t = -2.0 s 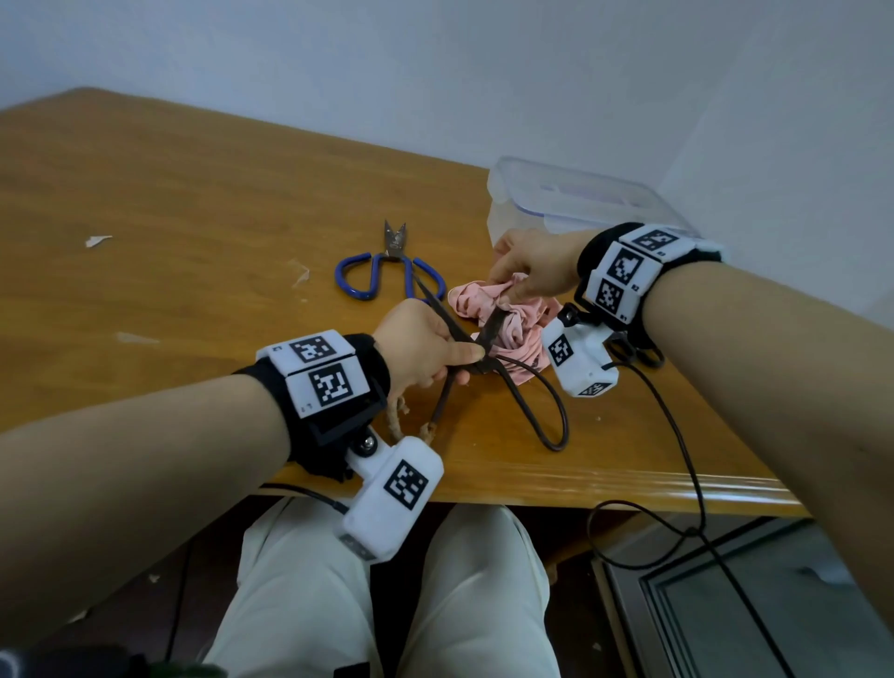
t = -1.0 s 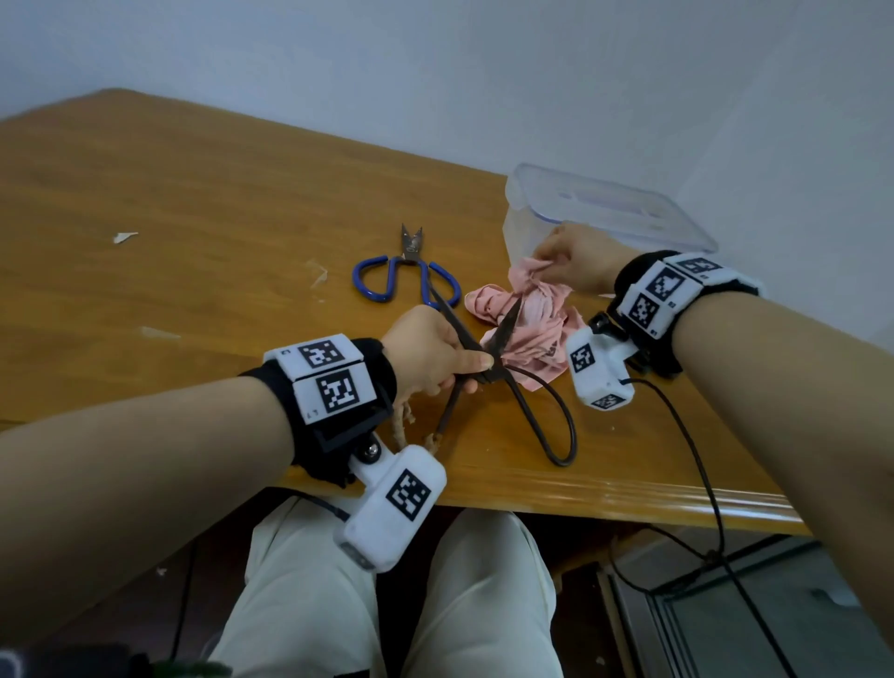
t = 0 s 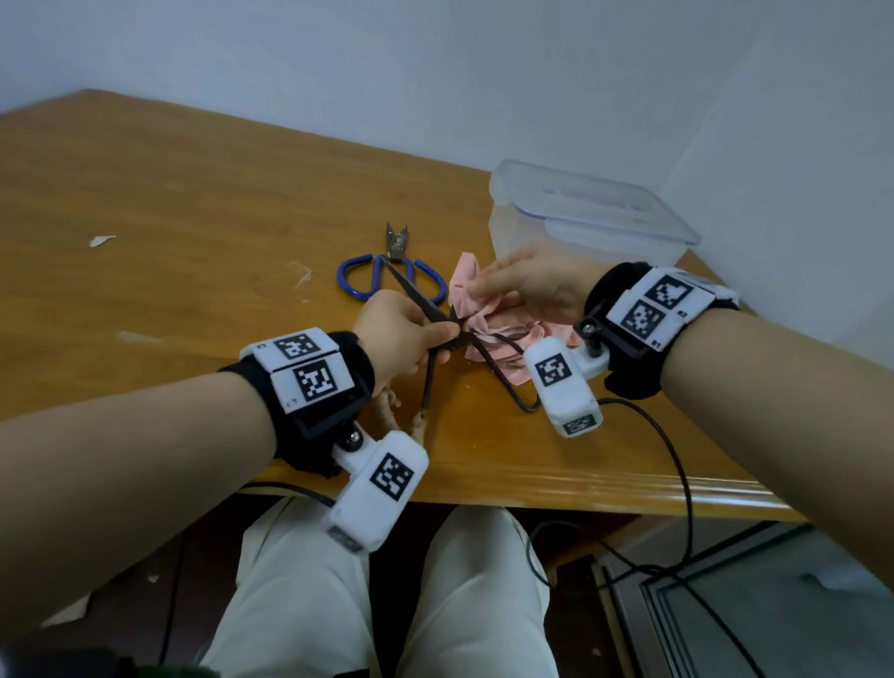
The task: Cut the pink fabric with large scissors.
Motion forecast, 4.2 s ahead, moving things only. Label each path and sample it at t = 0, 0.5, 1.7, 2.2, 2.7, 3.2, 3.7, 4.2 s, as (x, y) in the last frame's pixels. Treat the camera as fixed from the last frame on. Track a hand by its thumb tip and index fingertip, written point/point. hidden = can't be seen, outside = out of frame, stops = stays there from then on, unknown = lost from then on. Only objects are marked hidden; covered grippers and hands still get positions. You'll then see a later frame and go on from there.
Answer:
large dark metal scissors: (454, 334) (458, 315) (454, 305) (454, 309) (456, 312) (456, 315) (460, 319) (461, 323)
pink fabric: (496, 322) (483, 307) (488, 316) (484, 325) (476, 323) (478, 327) (478, 325) (479, 313)
left hand: (453, 322)/(448, 338) (454, 303)/(449, 321) (450, 295)/(443, 313) (453, 297)/(438, 325) (453, 302)/(445, 322) (453, 303)/(444, 328) (459, 308)/(447, 332) (460, 312)/(452, 330)
right hand: (471, 304)/(478, 302) (457, 292)/(454, 299) (489, 311)/(460, 281) (451, 300)/(456, 311) (447, 303)/(453, 307) (449, 311)/(449, 314) (460, 311)/(454, 310) (477, 295)/(466, 290)

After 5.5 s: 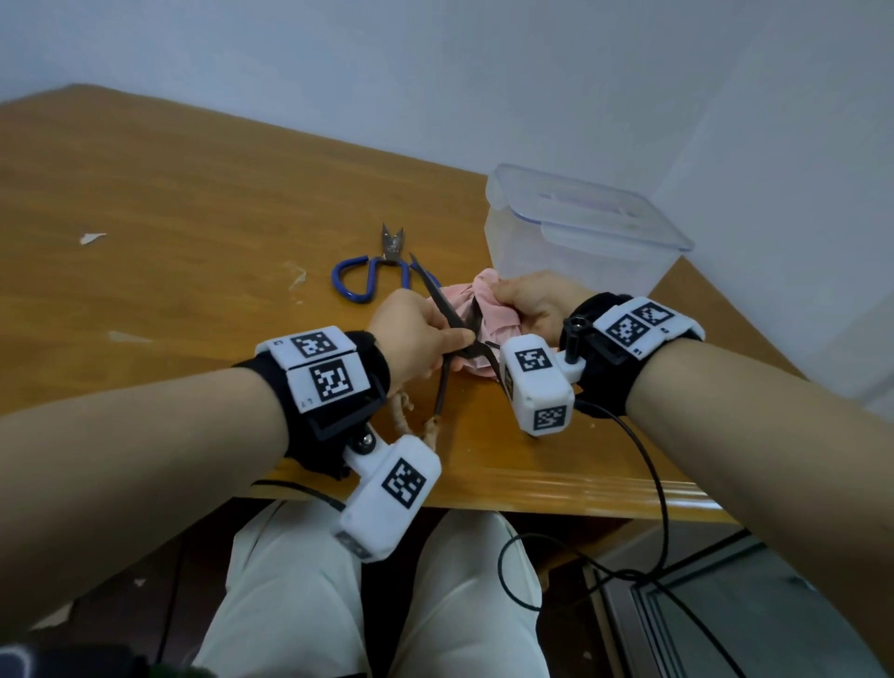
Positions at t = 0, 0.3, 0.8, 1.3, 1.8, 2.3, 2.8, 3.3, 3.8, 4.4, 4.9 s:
pink fabric: (482, 319) (473, 324) (473, 318) (473, 311) (469, 298) (480, 321) (479, 318) (485, 329) (479, 328) (479, 330) (486, 322)
right hand: (485, 291)/(482, 306) (478, 312)/(466, 318) (470, 300)/(470, 310) (477, 286)/(479, 298) (495, 267)/(483, 276) (502, 309)/(495, 302) (490, 283)/(489, 290) (493, 306)/(483, 301) (468, 300)/(474, 313) (470, 309)/(472, 314) (497, 294)/(497, 299)

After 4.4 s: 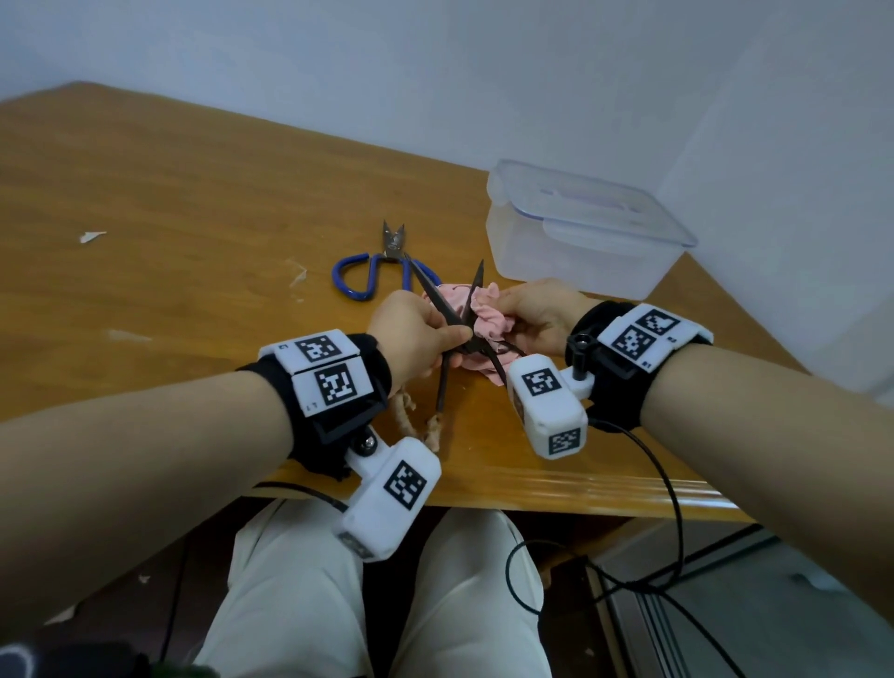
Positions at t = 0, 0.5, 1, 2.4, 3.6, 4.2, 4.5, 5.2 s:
large dark metal scissors: (467, 337) (476, 346) (472, 347) (474, 348) (472, 347) (459, 328) (451, 326) (460, 332)
left hand: (467, 326)/(461, 345) (474, 335)/(465, 352) (472, 338)/(466, 352) (472, 338)/(464, 356) (471, 338)/(461, 355) (457, 319)/(451, 343) (446, 321)/(448, 334) (461, 326)/(455, 344)
right hand: (471, 306)/(474, 311) (499, 291)/(498, 296) (486, 319)/(493, 323) (484, 309)/(493, 315) (481, 291)/(480, 297) (476, 292)/(464, 309) (467, 309)/(449, 309) (452, 301)/(462, 328)

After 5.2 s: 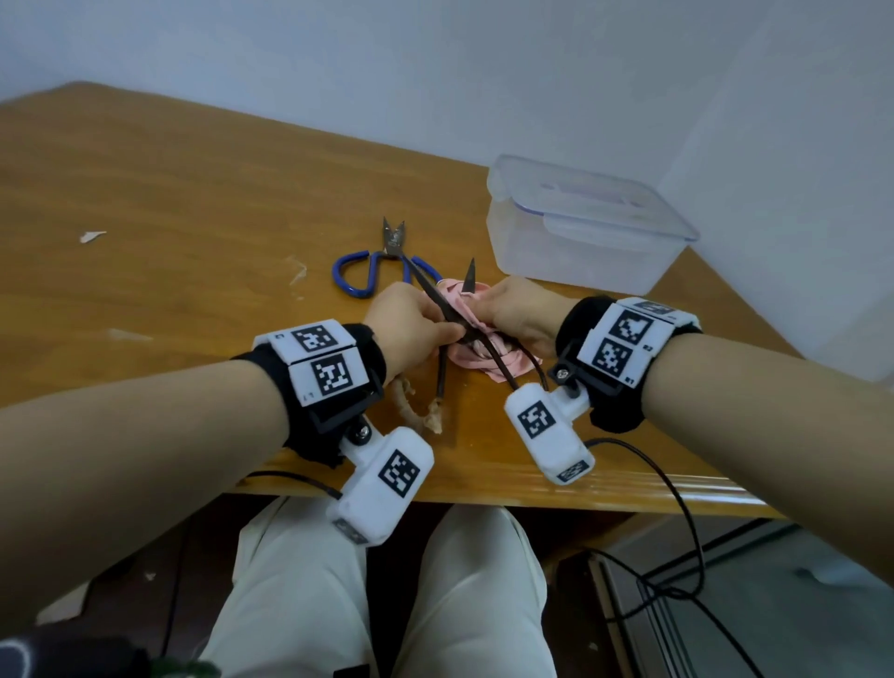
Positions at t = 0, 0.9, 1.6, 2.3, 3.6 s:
pink fabric: (482, 330) (486, 329) (487, 328) (483, 316) (482, 312)
left hand: (462, 322)/(456, 341) (466, 319)/(458, 329) (468, 318)/(466, 326) (465, 321)/(457, 332) (468, 320)/(462, 332)
right hand: (453, 298)/(463, 324) (473, 334)/(470, 321) (480, 318)/(481, 306) (476, 304)/(479, 291) (471, 290)/(474, 291)

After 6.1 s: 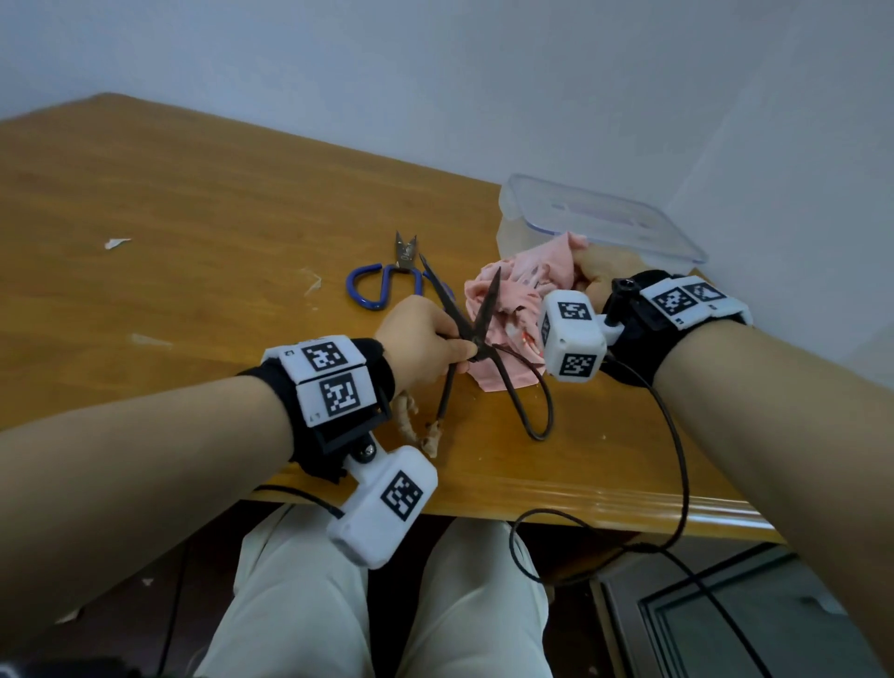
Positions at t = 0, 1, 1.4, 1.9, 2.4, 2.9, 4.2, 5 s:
large dark metal scissors: (474, 345) (462, 315) (462, 309) (462, 267) (515, 292) (498, 298) (484, 326) (486, 330)
pink fabric: (517, 308) (537, 345) (533, 343) (525, 324) (540, 344) (528, 344) (519, 337) (511, 339)
left hand: (472, 341)/(465, 360) (459, 311)/(455, 328) (458, 305)/(456, 319) (456, 270)/(449, 287) (515, 311)/(526, 314) (489, 319)/(484, 288) (491, 323)/(486, 333) (497, 340)/(482, 346)
right hand: (553, 252)/(545, 251) (577, 264)/(541, 270) (537, 308)/(541, 308) (490, 257)/(493, 269) (512, 291)/(508, 291) (507, 311)/(491, 300) (523, 314)/(498, 301) (490, 323)/(477, 297)

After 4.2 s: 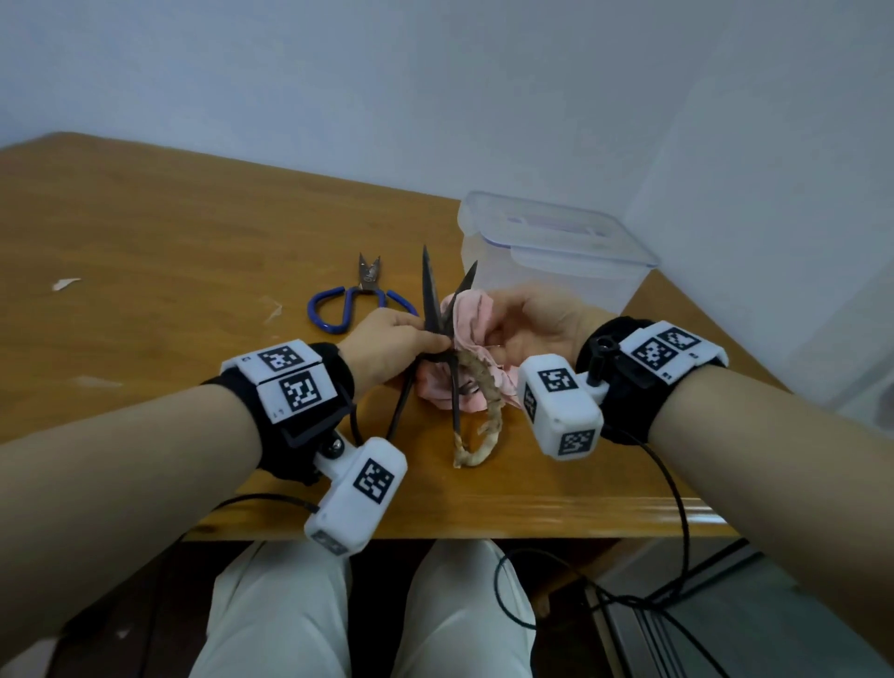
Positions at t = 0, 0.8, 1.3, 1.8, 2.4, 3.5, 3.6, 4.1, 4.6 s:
large dark metal scissors: (441, 344) (443, 348) (441, 343) (436, 348) (432, 349) (437, 353) (439, 355) (433, 361) (433, 363)
pink fabric: (469, 354) (463, 357) (460, 355) (456, 357) (454, 355) stops
left hand: (449, 340)/(444, 351) (455, 356)/(440, 364) (455, 356)/(436, 367) (455, 361)/(434, 372) (449, 362)/(430, 374) (452, 363)/(432, 373) (452, 363)/(430, 374) (452, 371)/(424, 387) (449, 372)/(425, 385)
right hand: (479, 330)/(455, 317) (448, 341)/(435, 316) (445, 317)/(442, 313) (443, 322)/(445, 324) (436, 331)/(444, 330) (443, 328)/(449, 329) (447, 322)/(454, 326) (440, 327)/(451, 332) (443, 332)/(450, 334)

